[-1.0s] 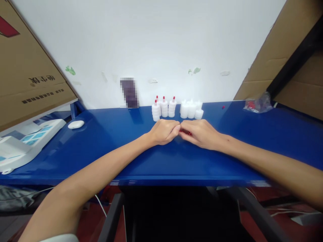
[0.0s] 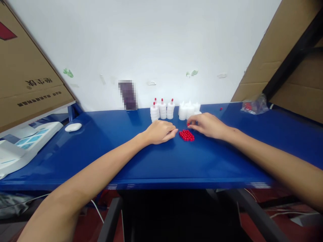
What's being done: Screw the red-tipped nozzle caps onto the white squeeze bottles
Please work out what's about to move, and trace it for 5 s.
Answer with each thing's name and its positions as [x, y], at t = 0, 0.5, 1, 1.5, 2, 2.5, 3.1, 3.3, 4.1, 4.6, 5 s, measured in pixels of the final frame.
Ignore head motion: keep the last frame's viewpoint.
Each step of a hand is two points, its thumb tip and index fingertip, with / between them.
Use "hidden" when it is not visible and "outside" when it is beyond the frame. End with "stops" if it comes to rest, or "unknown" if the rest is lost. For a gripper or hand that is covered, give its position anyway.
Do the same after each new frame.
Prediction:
white nozzle cap: hidden hidden hidden hidden hidden hidden hidden hidden hidden [178, 127] [204, 106]
small red tip cap: [189, 124] [189, 125] [189, 127] [188, 127] [184, 128] [184, 129] [182, 130] [182, 130] hidden hidden hidden
left hand: [177, 130]/[169, 136] [177, 130]/[169, 136] [177, 130]/[169, 136] [177, 130]/[169, 136] [177, 131]/[169, 136] [177, 130]/[169, 136] [177, 131]/[170, 136] [177, 131]/[170, 136] [177, 128]/[171, 134] [180, 129]/[180, 126] [173, 124]/[176, 124]
right hand: [189, 126]/[188, 126] [188, 122]/[190, 126] [188, 124]/[193, 129] [189, 124]/[189, 128] [187, 121]/[189, 127] [189, 127]/[183, 129] [189, 127]/[180, 131] [189, 128]/[180, 131] [190, 129]/[179, 130] [180, 132]/[179, 133] [206, 104]/[208, 110]

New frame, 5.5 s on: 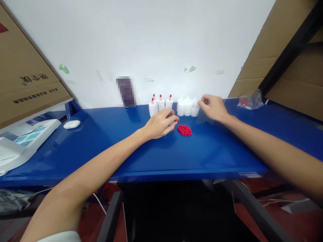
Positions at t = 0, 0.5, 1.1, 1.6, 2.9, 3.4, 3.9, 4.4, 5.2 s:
white nozzle cap: hidden [182, 115] [186, 122] [205, 100] [197, 103] stops
small red tip cap: hidden hidden hidden hidden [169, 125] [172, 127] [175, 126] [177, 126] hidden
left hand: [176, 122]/[178, 120] [176, 121]/[181, 117] [178, 124]/[176, 126] [174, 119]/[165, 127] [170, 128]/[167, 130] [171, 127]/[170, 128] [174, 127]/[174, 127] [175, 127]/[176, 127] [150, 106]/[149, 100]
right hand: [200, 103]/[202, 106] [188, 114]/[185, 110] [182, 125]/[181, 124] [198, 101]/[196, 100] [197, 102]/[197, 101] [195, 108]/[193, 104] [202, 112]/[192, 111] [194, 119]/[187, 122] [190, 117]/[188, 118]

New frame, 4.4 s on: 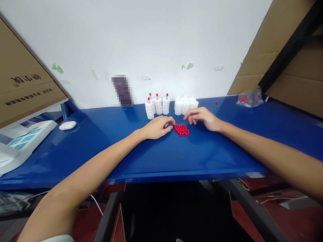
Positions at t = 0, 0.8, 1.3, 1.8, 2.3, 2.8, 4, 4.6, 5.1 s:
stack of white nozzle caps with red tips: [149, 110] [149, 110] [150, 111] [157, 115] [165, 119] [168, 125] stops
small red tip cap: [148, 99] [148, 99] [149, 99] [157, 105] [171, 116] [173, 123] hidden hidden [185, 123]
left hand: [173, 127]/[174, 126] [147, 105]/[146, 99] [151, 107]/[148, 105] [162, 115]/[159, 110] [168, 124]/[172, 117] [172, 127]/[171, 125] [171, 127]/[174, 122] stops
right hand: [192, 118]/[185, 121] [188, 116]/[186, 117] [181, 120]/[177, 114] [181, 118]/[177, 112] [172, 121]/[183, 125] [173, 124]/[175, 127] [185, 119]/[190, 122] [182, 118]/[189, 125] [185, 119]/[188, 125]

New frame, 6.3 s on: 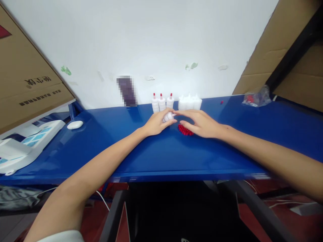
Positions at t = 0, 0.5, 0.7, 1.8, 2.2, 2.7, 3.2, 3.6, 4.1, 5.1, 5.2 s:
stack of white nozzle caps with red tips: [168, 118] [167, 118] [169, 120] [173, 125] [171, 124] [171, 123] [171, 123] [171, 123] [172, 122] [167, 116] [167, 115]
white nozzle cap: [172, 116] [184, 114] stops
white nozzle cap: hidden hidden hidden hidden hidden hidden hidden hidden [175, 120] [183, 111] [183, 111]
small red tip cap: hidden [172, 114] [174, 117] [179, 123] [190, 119] [190, 122] [187, 123] [185, 124] hidden hidden hidden
left hand: [177, 121]/[176, 113] [173, 120]/[173, 115] [174, 122]/[173, 119] [176, 126]/[174, 124] [176, 124]/[178, 120] [176, 125]/[179, 116] [176, 125]/[179, 118] [176, 125]/[179, 118] [180, 126]/[179, 118] [168, 117]/[168, 118] [168, 116]/[169, 116]
right hand: [181, 123]/[171, 113] [187, 116]/[183, 111] [186, 116]/[180, 109] [178, 125]/[182, 129] [188, 119]/[192, 121] [190, 123]/[194, 124] [191, 125]/[187, 125] [190, 125]/[184, 125] [187, 124]/[177, 121] [190, 115]/[182, 108] [189, 115]/[182, 107]

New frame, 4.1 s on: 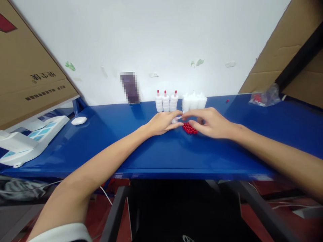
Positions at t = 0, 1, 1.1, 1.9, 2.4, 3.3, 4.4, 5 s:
stack of white nozzle caps with red tips: [175, 120] [170, 114] [170, 113] [181, 122] [172, 120] stops
white nozzle cap: [178, 118] [186, 109] stops
small red tip cap: hidden [171, 111] [172, 111] [188, 117] [190, 118] [194, 120] [194, 121] [196, 124]
left hand: [183, 125]/[182, 116] [171, 115]/[171, 116] [171, 114]/[172, 114] [185, 121]/[182, 119] [175, 120]/[175, 119] [176, 122]/[174, 124] stops
right hand: [191, 123]/[180, 119] [194, 114]/[186, 106] [193, 114]/[186, 105] [185, 120]/[194, 124] [193, 117]/[205, 123] [195, 121]/[198, 121] [197, 123]/[196, 123] [200, 125]/[199, 126]

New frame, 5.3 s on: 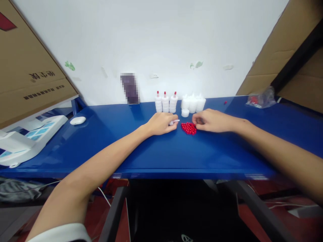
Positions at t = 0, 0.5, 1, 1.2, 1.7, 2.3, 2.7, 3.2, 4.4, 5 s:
stack of white nozzle caps with red tips: [172, 122] [172, 123] [173, 117] [171, 115] [170, 116] [171, 114] [174, 116] [177, 121] [174, 124] [174, 124]
white nozzle cap: hidden hidden [175, 116] [174, 114] [179, 109] [185, 108] stops
small red tip cap: hidden hidden hidden hidden [174, 113] [176, 112] [180, 115] [183, 118] hidden [192, 120]
left hand: [176, 123]/[174, 125] [176, 123]/[174, 124] [179, 119]/[180, 112] [177, 117]/[181, 106] [182, 117]/[178, 97] [176, 116]/[177, 113] [179, 120]/[180, 115] [182, 125]/[179, 121] [178, 124]/[176, 124] [178, 125]/[176, 124]
right hand: [198, 127]/[199, 128] [195, 127]/[198, 127] [191, 121]/[182, 117] [188, 125]/[174, 117] [193, 115]/[181, 107] [195, 114]/[185, 107] [192, 113]/[186, 112] [182, 121]/[184, 123] [191, 116]/[193, 121] [193, 119]/[193, 122]

